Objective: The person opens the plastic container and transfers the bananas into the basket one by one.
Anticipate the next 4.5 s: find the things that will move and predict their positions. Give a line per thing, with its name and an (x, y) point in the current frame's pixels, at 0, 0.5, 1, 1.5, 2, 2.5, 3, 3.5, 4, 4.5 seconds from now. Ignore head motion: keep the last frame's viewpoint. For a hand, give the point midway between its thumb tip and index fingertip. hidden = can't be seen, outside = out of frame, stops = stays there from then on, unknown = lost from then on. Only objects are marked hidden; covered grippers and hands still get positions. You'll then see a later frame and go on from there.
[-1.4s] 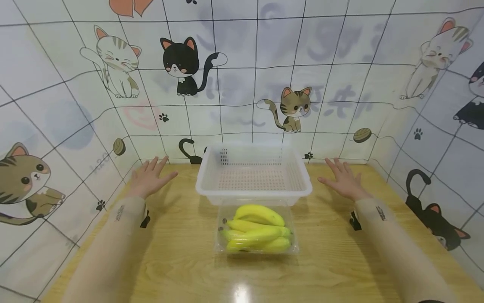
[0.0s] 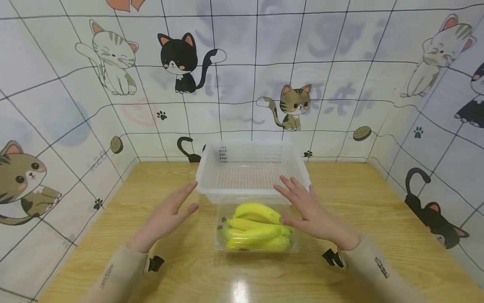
left hand: (199, 194) (211, 207) (218, 215) (220, 215) (219, 216) (218, 222) stops
right hand: (280, 203) (246, 239) (237, 239) (238, 238) (234, 236) stops

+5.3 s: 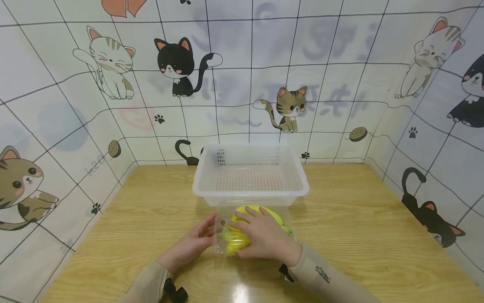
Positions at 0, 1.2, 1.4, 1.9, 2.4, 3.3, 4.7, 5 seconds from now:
right hand: (234, 237) (234, 237) (234, 237) (235, 236) (236, 234) (238, 234) (244, 226) (247, 222)

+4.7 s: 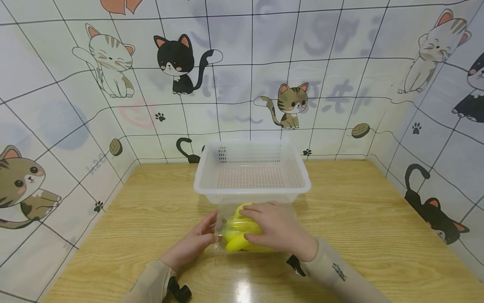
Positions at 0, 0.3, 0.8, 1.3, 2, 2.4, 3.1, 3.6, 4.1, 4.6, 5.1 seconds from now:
right hand: (245, 224) (248, 220) (253, 217) (260, 215) (260, 214) (260, 216) (263, 218) (266, 217) (269, 209) (273, 198) (280, 192)

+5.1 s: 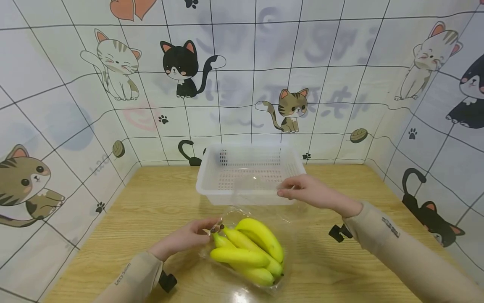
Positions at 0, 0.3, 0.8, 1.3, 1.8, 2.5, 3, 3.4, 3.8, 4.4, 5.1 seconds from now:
clear plastic clamshell container: (253, 236) (256, 237) (261, 242) (265, 247) (265, 249) (263, 252) (260, 250) (260, 247) stops
left hand: (220, 230) (219, 232) (217, 230) (216, 224) (219, 219) (221, 214) (220, 210) (220, 209) (220, 208) (221, 207) (212, 211)
right hand: (282, 193) (287, 192) (299, 199) (308, 208) (315, 221) (317, 241) (315, 240) (314, 237) stops

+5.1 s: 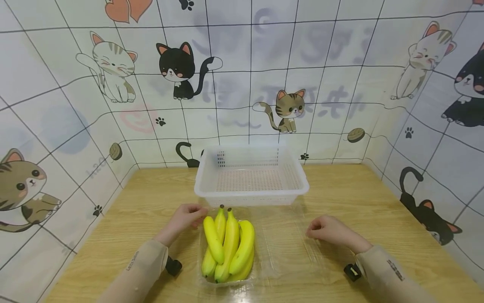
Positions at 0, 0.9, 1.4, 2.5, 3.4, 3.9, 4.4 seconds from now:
right hand: (311, 236) (312, 236) (311, 230) (276, 218) (236, 226) (224, 232) (218, 235)

